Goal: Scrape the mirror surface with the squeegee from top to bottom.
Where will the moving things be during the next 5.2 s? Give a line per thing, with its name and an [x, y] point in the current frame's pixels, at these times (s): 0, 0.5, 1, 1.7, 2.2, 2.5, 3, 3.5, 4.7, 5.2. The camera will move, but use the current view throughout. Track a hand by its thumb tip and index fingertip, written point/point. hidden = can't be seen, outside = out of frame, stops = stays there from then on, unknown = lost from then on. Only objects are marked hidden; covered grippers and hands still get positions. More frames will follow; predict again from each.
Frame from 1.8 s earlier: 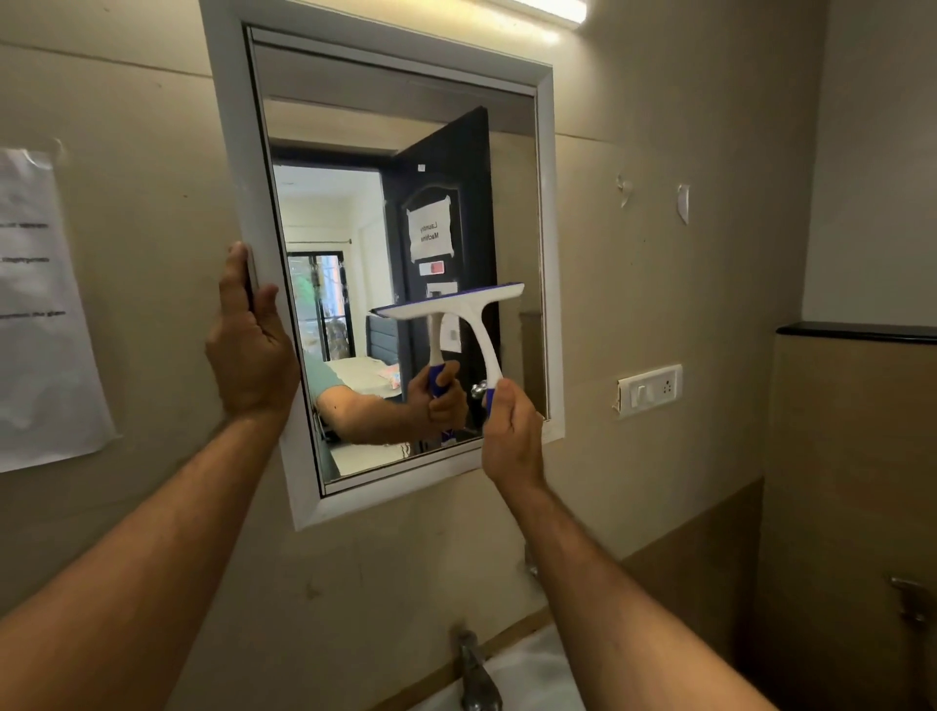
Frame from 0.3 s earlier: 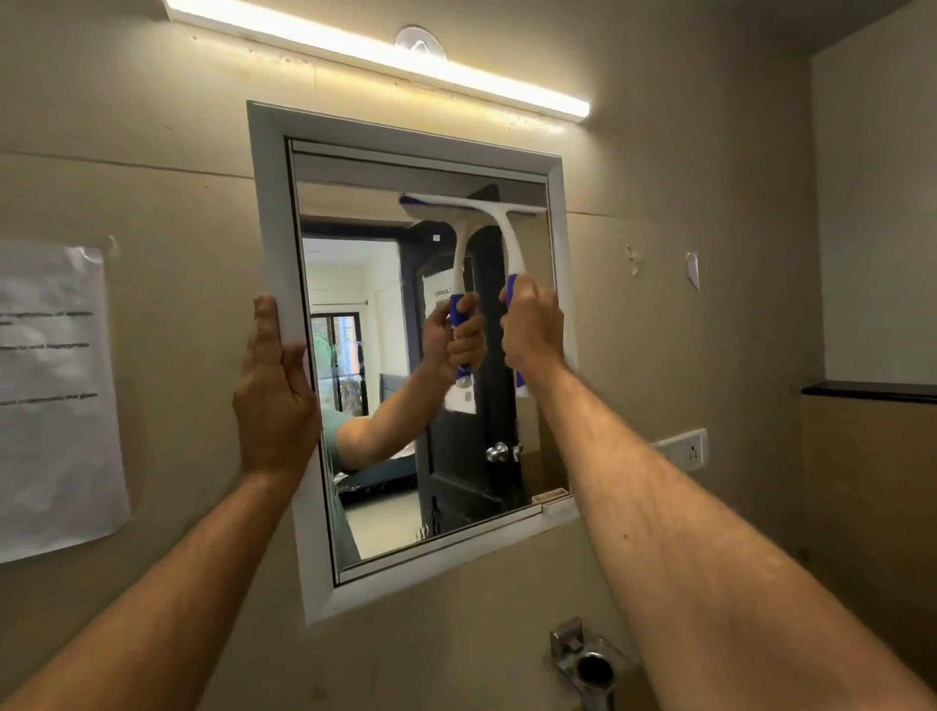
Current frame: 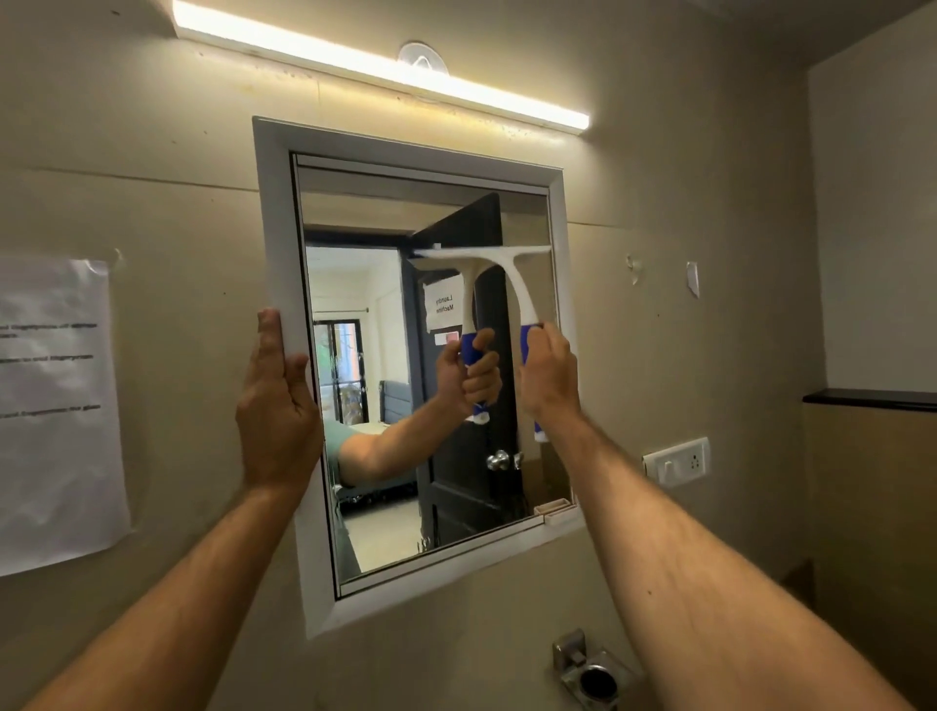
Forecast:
white squeegee with blue grip: [523, 296] [523, 305] [526, 326] [531, 354] [532, 389] [537, 349] [529, 354] [535, 377] [535, 426] [532, 440]
left hand: [297, 354]/[266, 311] [296, 356]/[267, 314] [298, 358]/[267, 316] [293, 361]/[267, 320] [293, 366]/[269, 325] [291, 368]/[268, 325] [291, 371]/[268, 329] [287, 374]/[266, 333] [283, 381]/[263, 344] [283, 384]/[263, 347]
right hand: [534, 325]/[518, 343] [538, 334]/[522, 342] [543, 359]/[527, 364] [544, 384]/[521, 389] [546, 420]/[525, 447] [548, 374]/[527, 400] [543, 378]/[522, 407] [548, 407]/[530, 434] [549, 456]/[532, 485] [547, 478]/[527, 499]

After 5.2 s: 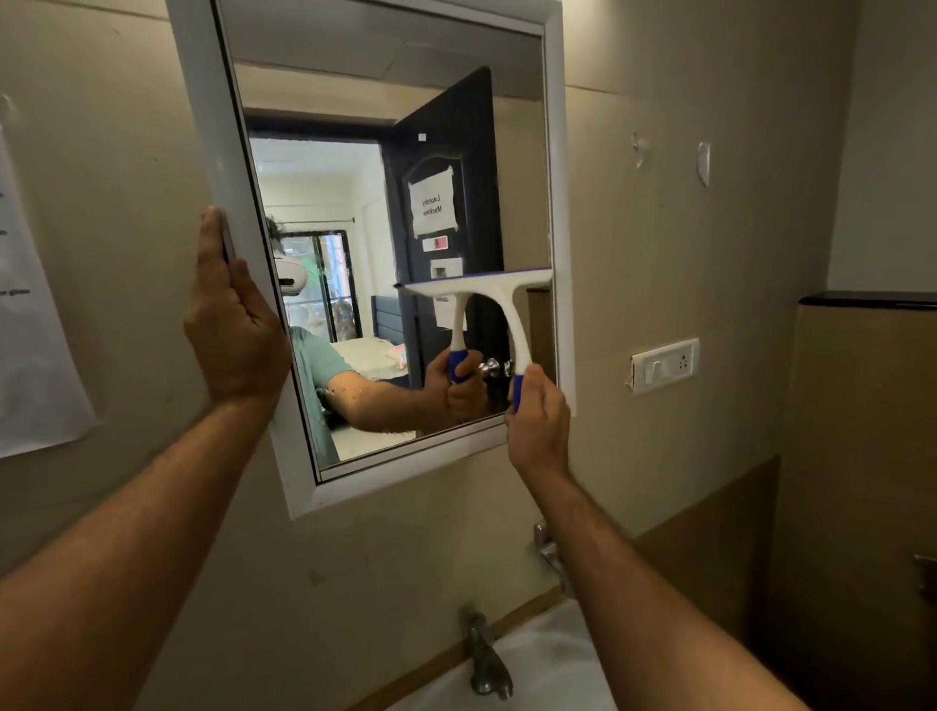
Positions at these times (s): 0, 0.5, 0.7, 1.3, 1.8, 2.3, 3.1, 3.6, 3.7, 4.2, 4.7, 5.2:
white squeegee with blue grip: [517, 328] [522, 315] [521, 331] [519, 356] [523, 362] [531, 374] [524, 436] [532, 436] [535, 441] [448, 433] [414, 367] [408, 323]
left hand: [231, 259]/[202, 216] [230, 262]/[201, 219] [230, 263]/[201, 217] [229, 266]/[200, 222] [233, 265]/[202, 221] [234, 269]/[200, 226] [235, 270]/[205, 224] [236, 274]/[206, 228] [236, 274]/[206, 228] [238, 278]/[206, 232] [240, 283]/[209, 240] [244, 287]/[216, 243]
right hand: [531, 366]/[510, 388] [536, 353]/[514, 376] [535, 369]/[512, 393] [535, 401]/[515, 417] [538, 406]/[515, 423] [547, 417]/[524, 443] [541, 479]/[526, 507] [552, 477]/[534, 510] [553, 480]/[538, 514] [467, 479]/[453, 507] [425, 415]/[407, 448] [423, 367]/[401, 399]

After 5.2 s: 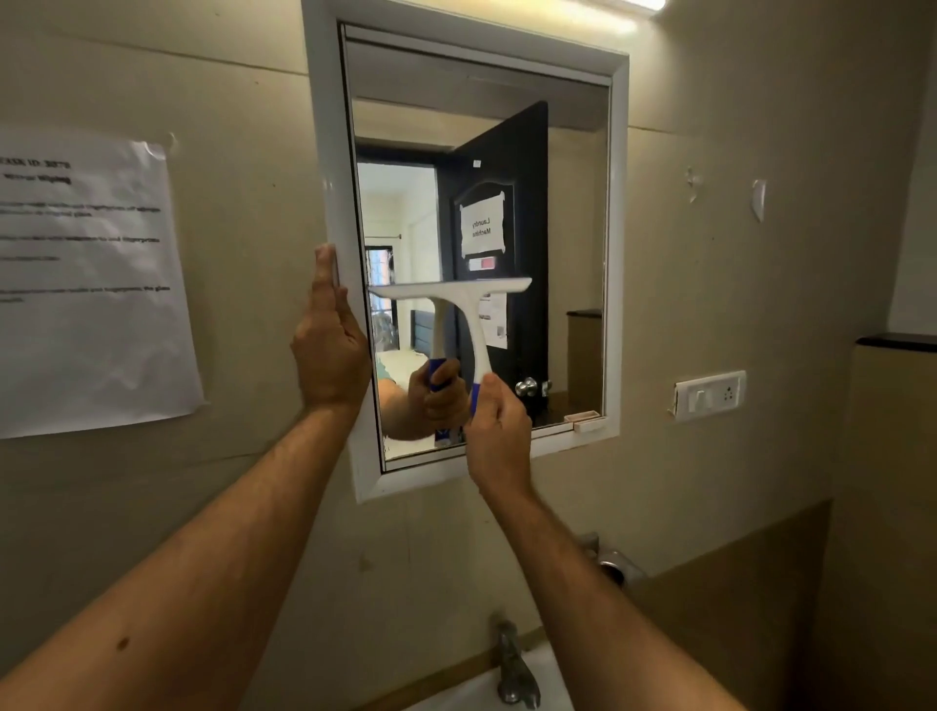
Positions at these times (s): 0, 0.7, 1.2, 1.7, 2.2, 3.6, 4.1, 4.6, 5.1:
white squeegee with blue grip: [477, 334] [474, 323] [472, 317] [473, 308] [473, 296] [469, 207] [471, 303] [479, 344] [479, 402]
right hand: [487, 375]/[467, 401] [486, 362]/[465, 387] [483, 357]/[461, 383] [485, 346]/[462, 371] [483, 331]/[459, 360] [480, 241]/[454, 277] [482, 346]/[459, 373] [488, 389]/[466, 414] [493, 450]/[476, 480]

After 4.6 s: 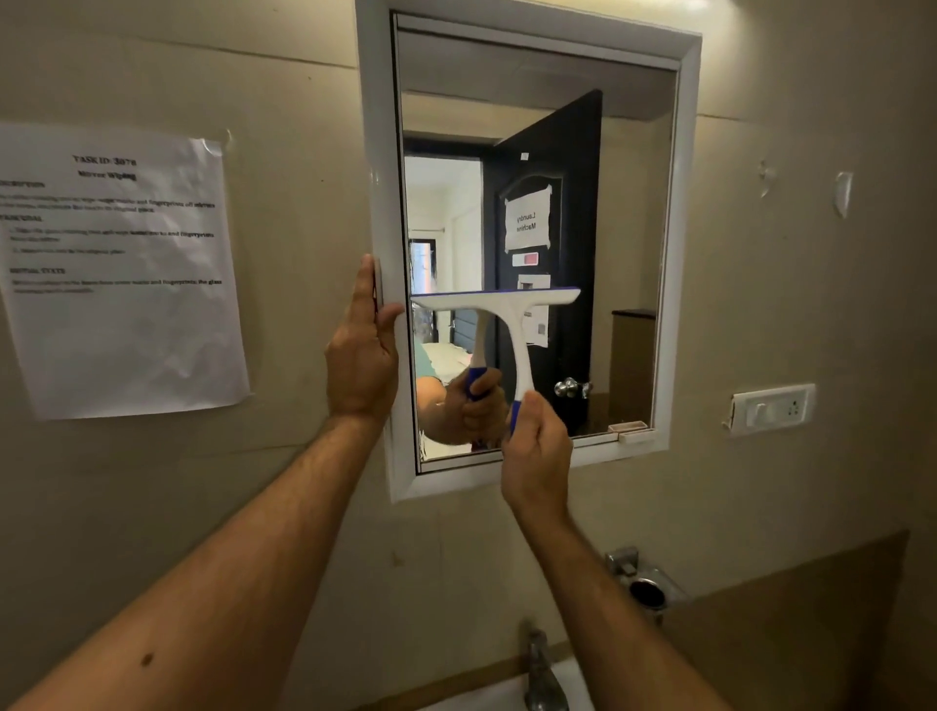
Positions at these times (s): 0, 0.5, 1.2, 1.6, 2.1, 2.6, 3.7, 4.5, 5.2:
white squeegee with blue grip: [521, 349] [519, 409] [518, 474] [524, 471] [521, 480] [527, 451] [518, 372] [519, 364] [527, 281]
left hand: [395, 304]/[361, 261] [396, 306]/[362, 269] [397, 315]/[363, 281] [400, 321]/[364, 286] [391, 321]/[359, 288] [396, 321]/[365, 288] [398, 333]/[365, 294] stops
right hand: [530, 397]/[506, 421] [532, 460]/[512, 490] [531, 523]/[517, 553] [539, 521]/[525, 548] [535, 531]/[522, 559] [540, 496]/[527, 527] [527, 418]/[507, 436] [528, 406]/[506, 428] [537, 321]/[510, 346]

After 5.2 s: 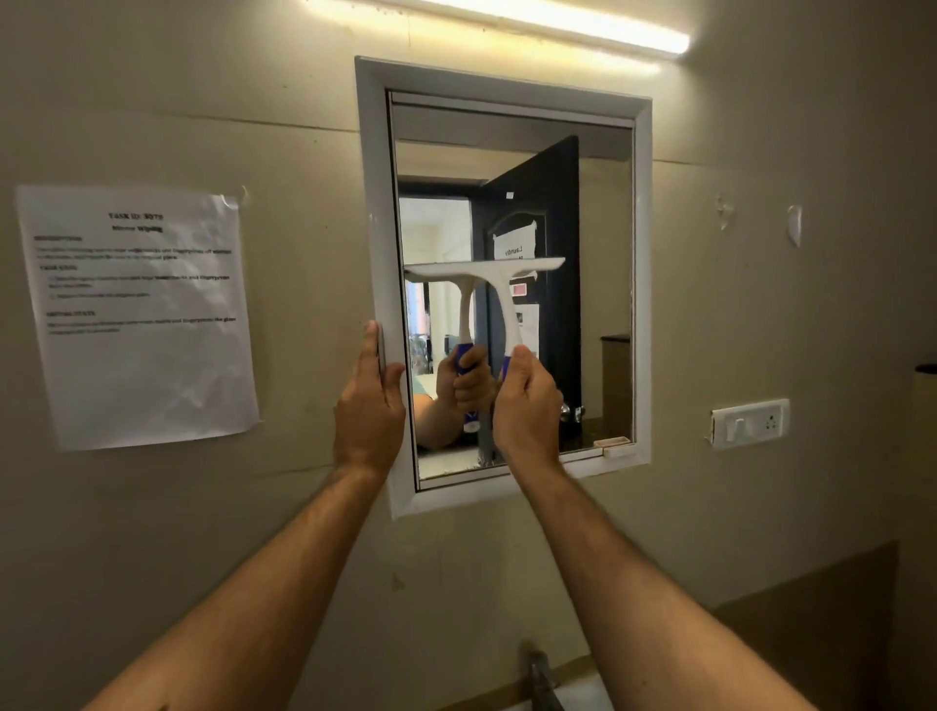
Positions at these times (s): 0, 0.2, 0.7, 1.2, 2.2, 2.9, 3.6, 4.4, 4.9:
white squeegee with blue grip: [509, 311] [502, 284] [501, 257] [502, 272] [508, 284] [513, 326] [509, 415] [509, 447] [510, 479]
left hand: [398, 366]/[370, 323] [398, 365]/[370, 324] [399, 365]/[370, 323] [393, 344]/[362, 309] [396, 334]/[372, 299] [394, 338]/[373, 302] [393, 341]/[372, 309] [392, 343]/[371, 314] [388, 346]/[368, 318]
right hand: [520, 345]/[497, 368] [513, 313]/[492, 343] [515, 281]/[489, 315] [514, 300]/[491, 330] [520, 320]/[498, 346] [523, 364]/[503, 392] [519, 458]/[505, 485] [523, 493]/[509, 521] [524, 523]/[511, 552]

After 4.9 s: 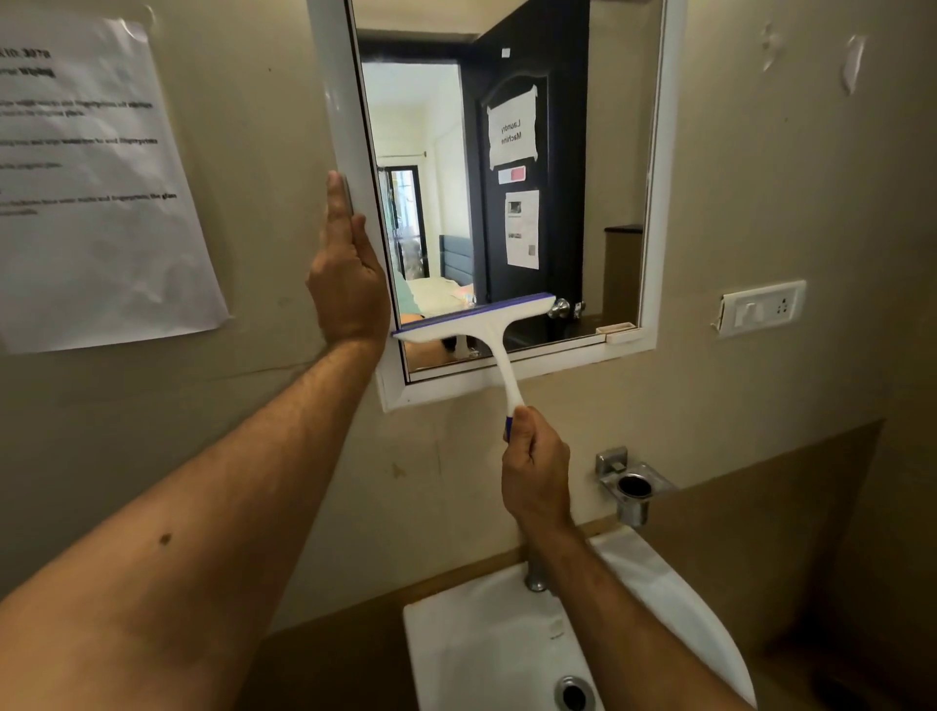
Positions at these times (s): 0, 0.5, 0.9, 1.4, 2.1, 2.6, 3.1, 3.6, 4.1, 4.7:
white squeegee with blue grip: [505, 367] [512, 375] [516, 382] [540, 389] [596, 368] [575, 378] [532, 396] [512, 400] [518, 406] [512, 400]
left hand: [359, 219]/[332, 185] [359, 226]/[330, 190] [358, 226]/[330, 186] [359, 236]/[328, 194] [360, 250]/[332, 208] stops
right hand: [520, 410]/[507, 438] [528, 416]/[518, 448] [532, 421]/[519, 453] [557, 427]/[544, 456] [613, 403]/[595, 436] [592, 412]/[577, 446] [547, 436]/[528, 464] [526, 440]/[507, 469] [530, 439]/[512, 470] [525, 437]/[505, 463]

